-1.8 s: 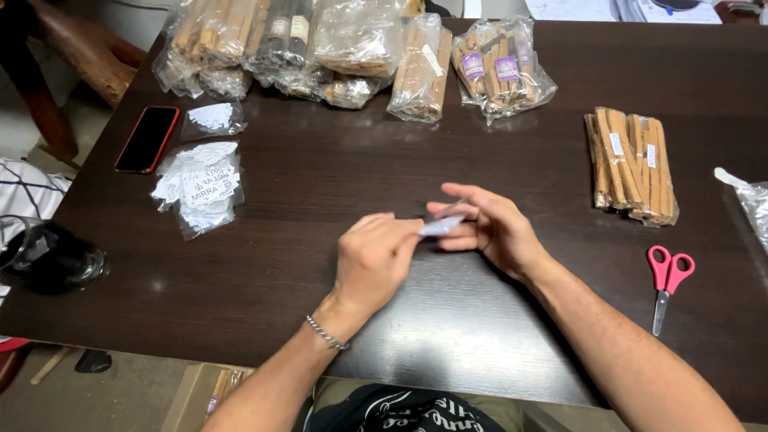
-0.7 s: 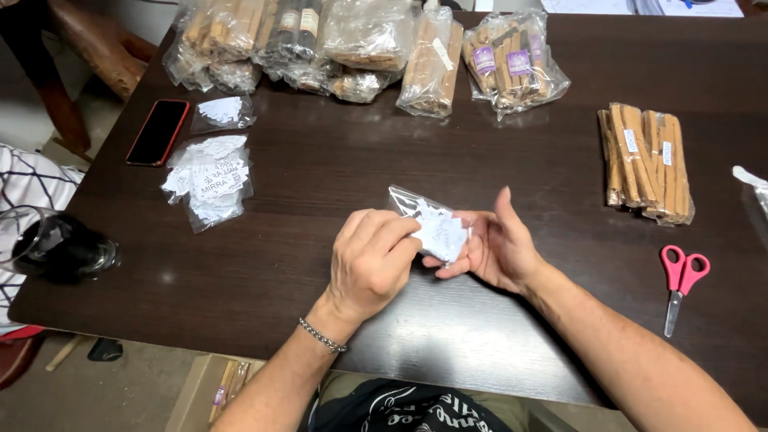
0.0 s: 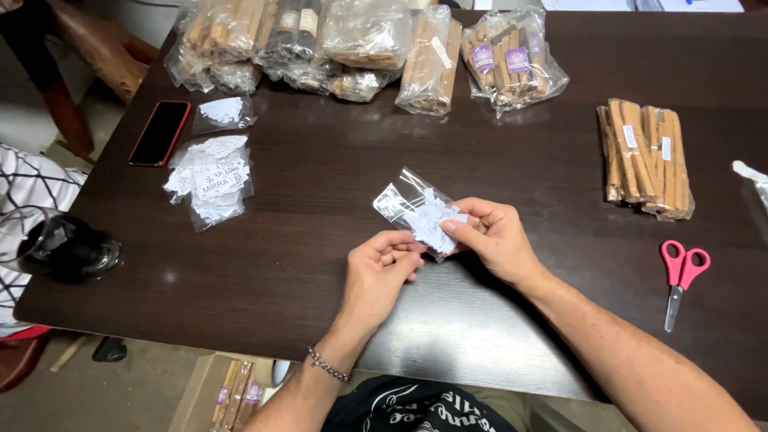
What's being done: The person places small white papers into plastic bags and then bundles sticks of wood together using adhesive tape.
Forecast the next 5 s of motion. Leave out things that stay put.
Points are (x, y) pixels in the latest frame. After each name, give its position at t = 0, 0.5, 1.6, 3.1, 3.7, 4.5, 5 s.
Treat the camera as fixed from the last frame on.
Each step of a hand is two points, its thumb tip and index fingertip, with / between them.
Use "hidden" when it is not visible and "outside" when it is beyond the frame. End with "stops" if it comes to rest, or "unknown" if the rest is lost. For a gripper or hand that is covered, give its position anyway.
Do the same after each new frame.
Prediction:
small clear bag of white paper labels: (422, 215) (408, 220) (400, 229) (388, 236) (406, 280) stops
left hand: (419, 256)/(416, 239) (411, 242)/(416, 244) (418, 253)/(422, 252) (391, 252)/(373, 261) (375, 303)/(361, 301) (402, 304)/(401, 300) (398, 306)/(396, 327)
right hand: (444, 224)/(440, 216) (439, 231)/(448, 182) (424, 248)/(421, 254) (409, 302)/(394, 251) (440, 283)/(418, 210) (413, 302)/(421, 238) (400, 321)/(407, 262)

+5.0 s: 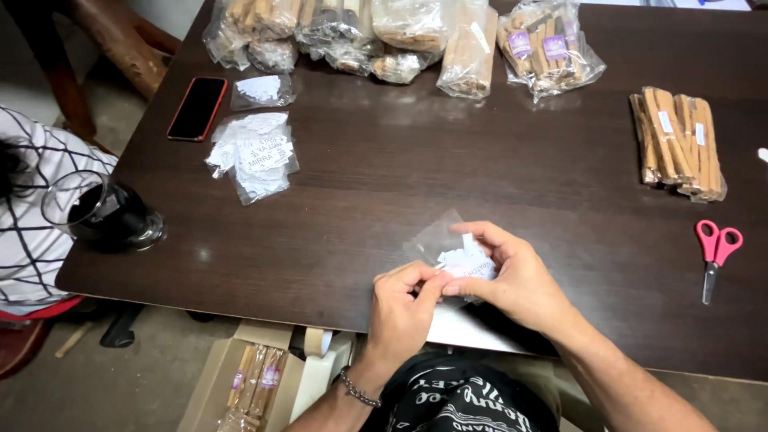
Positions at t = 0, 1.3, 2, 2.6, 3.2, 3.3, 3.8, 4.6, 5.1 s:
small clear bag of white paper labels: (454, 252) (349, 124) (350, 119) (351, 116) (357, 117) (354, 118) (351, 120) (339, 126) (339, 126)
left hand: (445, 274)/(443, 294) (366, 158)/(353, 153) (393, 137)/(346, 97) (402, 147)/(379, 104) (386, 143)/(381, 111) (383, 140)/(374, 114) (383, 107)/(356, 90) (408, 135)/(394, 99) (456, 81)/(455, 87)
right hand: (446, 289)/(449, 233) (569, 320)/(571, 260) (587, 307)/(587, 270) (591, 303)/(591, 271) (586, 305)/(586, 271) (583, 307)/(583, 272) (581, 308)/(575, 277) stops

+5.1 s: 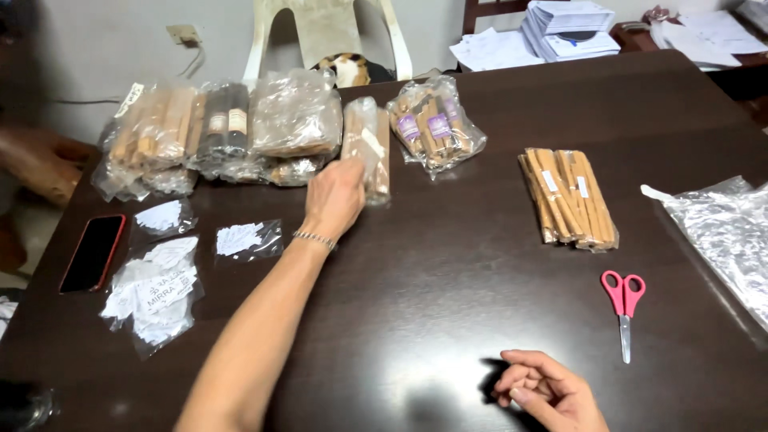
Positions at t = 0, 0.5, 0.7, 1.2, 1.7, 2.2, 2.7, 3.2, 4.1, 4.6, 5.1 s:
large clear plastic bag with tape strip: (366, 150) (412, 350) (406, 353) (401, 344) (389, 345) (395, 339) (399, 331) (399, 333) (395, 336) (395, 328) (403, 331)
bunch of unlabeled wrapped wood stick packs: (366, 152) (412, 352) (407, 356) (401, 343) (392, 344) (396, 337) (404, 329) (402, 331) (407, 343) (409, 338) (413, 352)
left hand: (351, 179)/(351, 185) (332, 375)/(356, 369) (330, 381)/(360, 362) (337, 381)/(336, 377) (372, 416)/(368, 403) (358, 405)/(360, 386) (364, 398)/(365, 380) (376, 402)/(368, 374) (379, 400)/(368, 374) (365, 379)/(354, 346) (357, 330)/(344, 289)
right hand: (513, 391)/(504, 357) (425, 382)/(424, 345) (417, 378)/(403, 355) (407, 381)/(389, 371) (379, 389)/(381, 368) (387, 386)/(379, 382) (388, 364)/(389, 367) (393, 369)/(389, 363) (420, 296)/(417, 292) (405, 297)/(402, 279) (407, 293)/(391, 271)

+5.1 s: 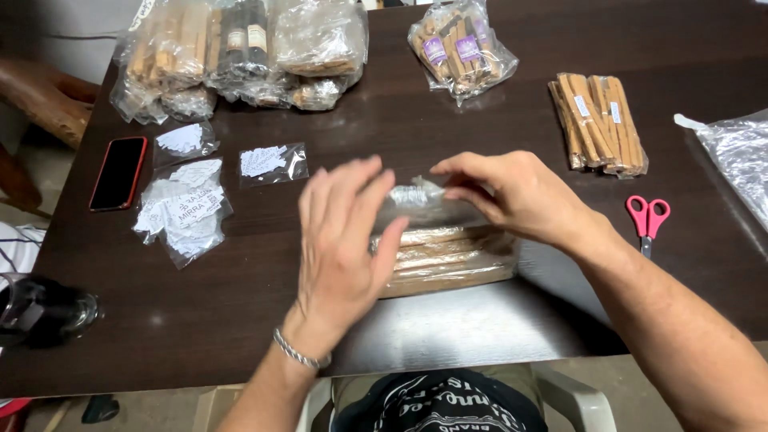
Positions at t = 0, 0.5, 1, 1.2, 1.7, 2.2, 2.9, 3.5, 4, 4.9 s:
large clear plastic bag with tape strip: (438, 234) (441, 219) (434, 206) (444, 266) (475, 282) (475, 285) (486, 292) (494, 316) (533, 298) (510, 273)
bunch of unlabeled wrapped wood stick packs: (444, 258) (443, 291) (418, 180) (427, 217) (437, 233) (437, 233) (437, 233) (447, 240) (459, 260) (446, 250)
left hand: (402, 219)/(392, 175) (382, 139)/(394, 138) (411, 238)/(408, 254) (436, 346)/(439, 359) (481, 366)/(476, 375) (470, 358)/(456, 379) (539, 425)/outside (455, 219)/(425, 216) (435, 232)/(438, 260) (422, 209)/(407, 201)
right hand: (445, 193)/(431, 171) (480, 114)/(481, 98) (501, 187)/(494, 177) (543, 301)/(521, 287) (558, 385)/(564, 375) (503, 380)/(484, 369) (514, 393)/(483, 348) (481, 265)/(475, 247) (449, 247)/(446, 228) (460, 227)/(430, 210)

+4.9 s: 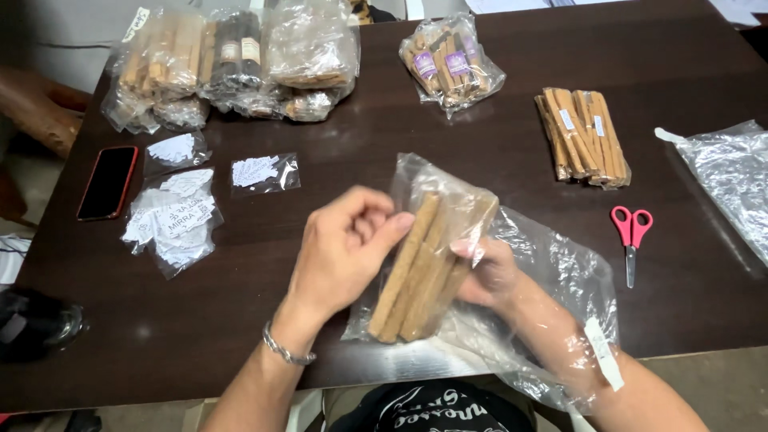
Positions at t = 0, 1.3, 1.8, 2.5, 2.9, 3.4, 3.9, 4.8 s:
large clear plastic bag with tape strip: (492, 288) (407, 234) (344, 303) (300, 204) (275, 206) (274, 231) stops
bunch of unlabeled wrapped wood stick packs: (430, 264) (519, 199) (514, 230) (461, 235) (447, 229) (441, 218) stops
pile of wood stick packs with white labels: (582, 137) (582, 137) (582, 137) (582, 137) (582, 137) (582, 137) (580, 129) (594, 70)
left hand: (405, 224)/(392, 216) (263, 187)/(271, 191) (303, 334)/(297, 273) (298, 239)/(306, 236) (296, 234)/(301, 236) (373, 263)/(351, 230) (459, 314)/(448, 279) (430, 343)/(427, 344)
right hand: (445, 241)/(416, 224) (561, 161)/(544, 144) (524, 186)/(509, 186) (451, 191)/(439, 193) (433, 185)/(449, 203) (691, 184)/(692, 171) (540, 168)/(575, 123) (576, 105)/(596, 69)

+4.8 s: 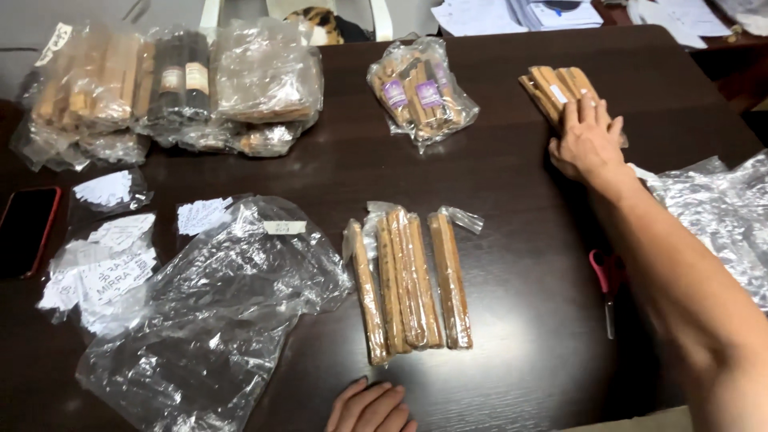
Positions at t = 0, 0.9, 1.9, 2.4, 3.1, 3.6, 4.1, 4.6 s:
large clear plastic bag with tape strip: (216, 310) (215, 313) (574, 110) (585, 149) stops
single wrapped pack of wood sticks: (366, 292) (366, 292) (366, 292) (367, 295) (378, 294) (372, 387) (374, 385) (386, 379)
pile of wood stick packs with white labels: (569, 106) (572, 127) stops
left hand: (413, 420)/(409, 416) (247, 344)/(244, 347) outside (356, 310)/(333, 260) (320, 238)/(324, 243) (341, 402)/(344, 404) (374, 420)/(354, 377) (381, 419)/(362, 398)
right hand: (552, 140)/(571, 104) outside/(422, 405) (647, 85)/(635, 76) (393, 399)/(375, 368) (373, 322)/(374, 254) (344, 372)/(334, 360) (378, 358)/(342, 331) (371, 369)/(360, 319)

